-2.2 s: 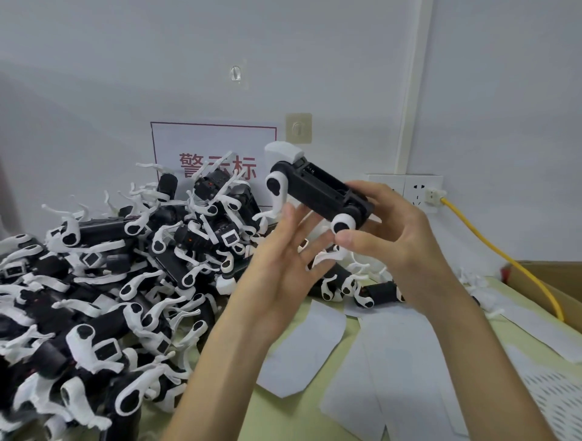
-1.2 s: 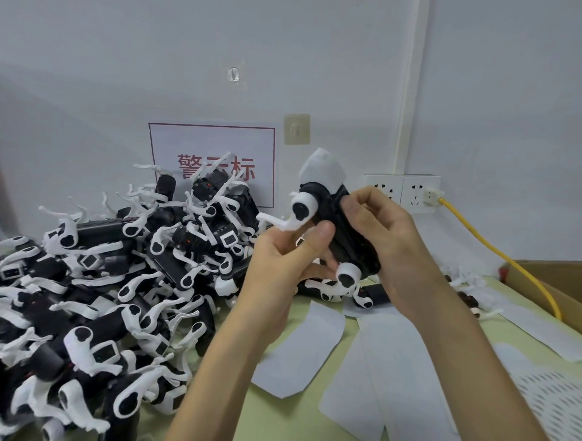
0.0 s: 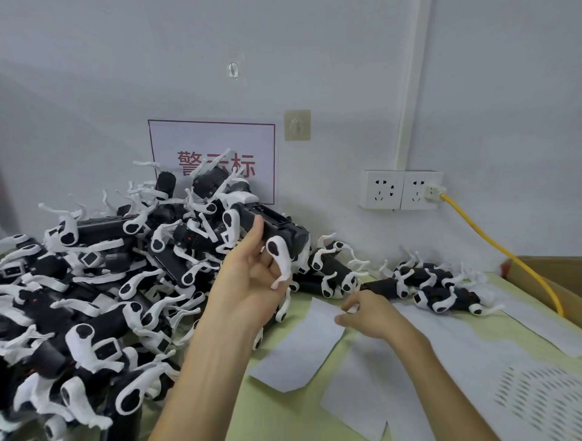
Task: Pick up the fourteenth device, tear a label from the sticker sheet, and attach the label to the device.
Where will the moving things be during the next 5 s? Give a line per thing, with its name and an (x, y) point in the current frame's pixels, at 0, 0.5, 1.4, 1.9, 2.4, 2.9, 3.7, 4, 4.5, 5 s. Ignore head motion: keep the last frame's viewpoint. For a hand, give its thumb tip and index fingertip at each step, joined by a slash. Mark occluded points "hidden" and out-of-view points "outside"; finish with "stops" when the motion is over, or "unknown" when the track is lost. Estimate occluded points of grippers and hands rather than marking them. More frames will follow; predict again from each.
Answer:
black and white robot dog toy: (268, 229) (268, 231) (260, 218) (253, 210) (253, 210) (257, 212) (256, 215) (271, 220) (270, 226) (294, 250)
white sticker sheet: (300, 346) (334, 276) (324, 250) (322, 245) (318, 236) (306, 272) (291, 296) (295, 300) (301, 300) (296, 327)
left hand: (270, 220)/(273, 230) (264, 216)/(277, 223) (262, 209)/(283, 203) (251, 207)/(278, 203) (241, 206)/(274, 197) (262, 207)/(283, 203) (247, 206)/(276, 201) (261, 213)/(293, 214) (264, 217)/(294, 219) (298, 243)/(322, 251)
right hand: (336, 319)/(342, 310) (362, 248)/(348, 248) (357, 253)/(357, 254) (335, 247)/(335, 232) (316, 241)/(326, 230) (306, 251)/(305, 241) (304, 257)/(308, 254) (317, 256)/(316, 262) (315, 254)/(314, 260) (313, 276)/(315, 285)

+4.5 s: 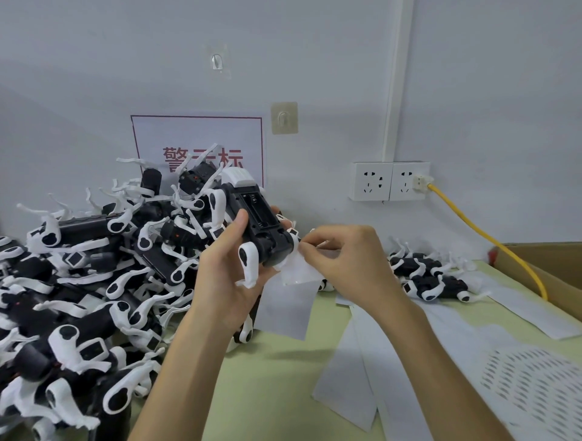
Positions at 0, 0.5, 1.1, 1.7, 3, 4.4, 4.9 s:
black and white robot dog toy: (256, 220) (279, 243) (271, 244) (241, 238) (248, 219) (266, 233) (250, 232)
white sticker sheet: (289, 293) (285, 320) (298, 307) (309, 306) (324, 249) (305, 275) (276, 283)
left hand: (249, 210)/(279, 212) (282, 235)/(308, 244) (263, 240)/(295, 252) (237, 228)/(300, 232) (256, 218)/(292, 200) (274, 238)/(287, 243) (268, 233)/(268, 255)
right hand: (303, 247)/(301, 253) (302, 269)/(303, 278) (296, 272)/(301, 279) (300, 269)/(278, 239) (307, 210)/(309, 184) (307, 250)/(308, 258) (324, 209)/(332, 223)

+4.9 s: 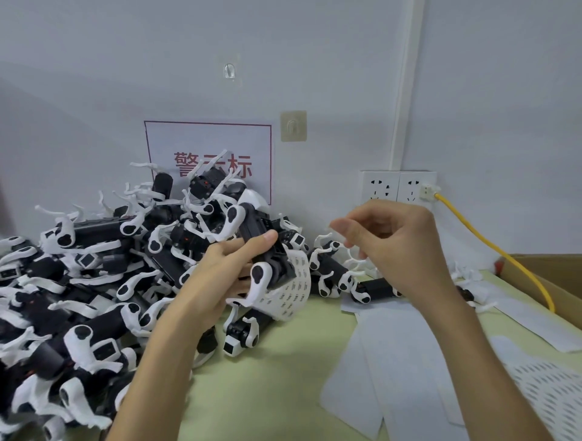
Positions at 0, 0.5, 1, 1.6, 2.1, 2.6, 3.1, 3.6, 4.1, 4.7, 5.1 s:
black and white robot dog toy: (261, 238) (243, 222) (248, 200) (245, 196) (266, 211) (273, 213) (254, 200) (284, 197) (255, 199) (249, 193) (248, 193)
white sticker sheet: (285, 289) (293, 275) (288, 396) stops
small white printed label: (331, 227) (329, 221) (309, 198) (303, 198) (321, 218) (319, 229) (326, 177) (349, 151) (253, 210) (276, 194) (275, 196)
left hand: (279, 240)/(277, 261) (259, 211)/(271, 212) (239, 184)/(278, 187) (243, 178)/(276, 181) (284, 212)/(303, 212) (288, 230)/(295, 220) (273, 203)/(272, 210) (277, 195)/(296, 188) (261, 198)/(273, 196) (274, 195)/(287, 211) (280, 201)/(280, 222)
right hand: (336, 218)/(343, 231) (334, 219)/(329, 221) (324, 228)/(307, 190) (325, 227)/(305, 204) (318, 221)/(319, 212) (321, 231)/(329, 233) (321, 220)/(327, 182) (319, 216)/(345, 159) (295, 230)/(255, 218) (302, 228)/(271, 199) (302, 228)/(271, 203)

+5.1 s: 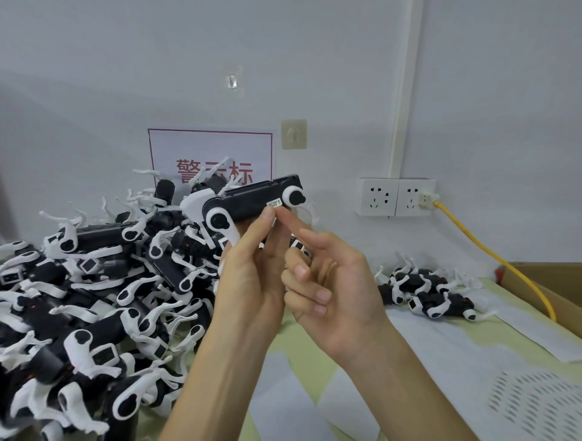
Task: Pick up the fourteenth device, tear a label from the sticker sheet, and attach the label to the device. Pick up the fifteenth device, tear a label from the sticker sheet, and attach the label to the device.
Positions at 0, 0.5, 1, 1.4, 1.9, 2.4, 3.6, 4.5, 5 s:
black and white robot dog toy: (247, 201) (246, 203) (242, 207) (236, 211) (235, 215) (229, 208) (267, 209) (363, 221) hidden
small white printed label: (274, 204) (273, 205) (270, 209) (266, 213) (264, 216) (248, 209) hidden hidden hidden
left hand: (278, 208)/(278, 229) (278, 206)/(287, 223) (275, 208)/(280, 221) (262, 213)/(259, 224) (259, 215)/(271, 233) (245, 212)/(252, 218) (278, 214)/(294, 225) (303, 275)/(307, 249) (249, 326)/(258, 308)
right hand: (299, 235)/(269, 211) (297, 238)/(267, 213) (296, 241)/(264, 216) (290, 245)/(259, 223) (287, 248)/(259, 225) (298, 242)/(273, 227) (293, 240)/(298, 200) (384, 224)/(377, 228) unknown

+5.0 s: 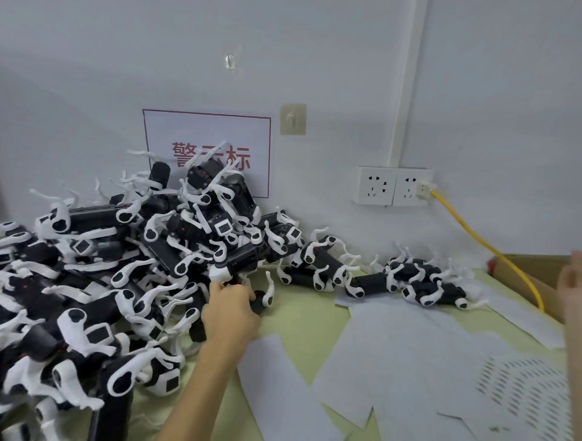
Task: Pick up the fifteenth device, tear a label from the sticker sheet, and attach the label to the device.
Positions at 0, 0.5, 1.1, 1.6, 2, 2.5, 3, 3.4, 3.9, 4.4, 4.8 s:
black and white robot dog toy: (247, 307) (246, 313) (308, 254) (312, 228) (340, 170) (269, 215) (261, 221) (250, 226) (251, 225) (259, 225) (277, 228)
white sticker sheet: (283, 393) (283, 393) (283, 393) (283, 393) (283, 393) (283, 393) (314, 384) (296, 212) (296, 229) (310, 228) (324, 239)
left hand: (245, 310)/(254, 293) (247, 319)/(255, 301) (289, 248)/(298, 244) (285, 219)/(310, 226) (293, 199)/(310, 198) (266, 194)/(294, 205) (266, 199)/(289, 206) (249, 197)/(282, 220) (252, 200)/(286, 204) (267, 204)/(299, 217) (304, 222)/(314, 225)

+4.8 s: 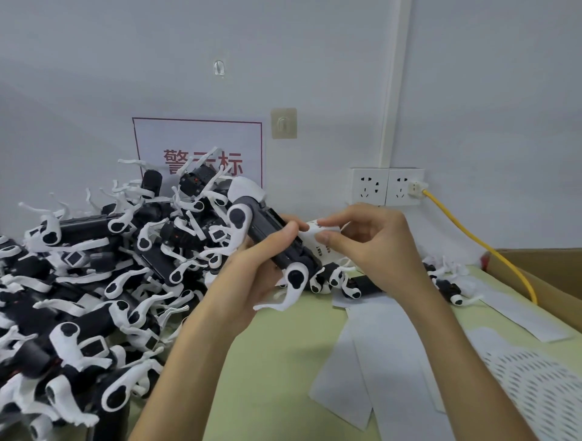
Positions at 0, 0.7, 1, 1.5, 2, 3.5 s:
black and white robot dog toy: (270, 234) (284, 249) (289, 255) (247, 276) (250, 223) (255, 217)
white sticker sheet: (316, 244) (325, 268) (323, 263) (279, 319) stops
small white printed label: hidden hidden (339, 226) (337, 216) (302, 222) (322, 216)
right hand: (315, 235)/(319, 227) (327, 244)/(331, 251) (340, 222)/(342, 229) (353, 228)/(339, 198) (333, 238)/(315, 183) (324, 215)/(329, 219)

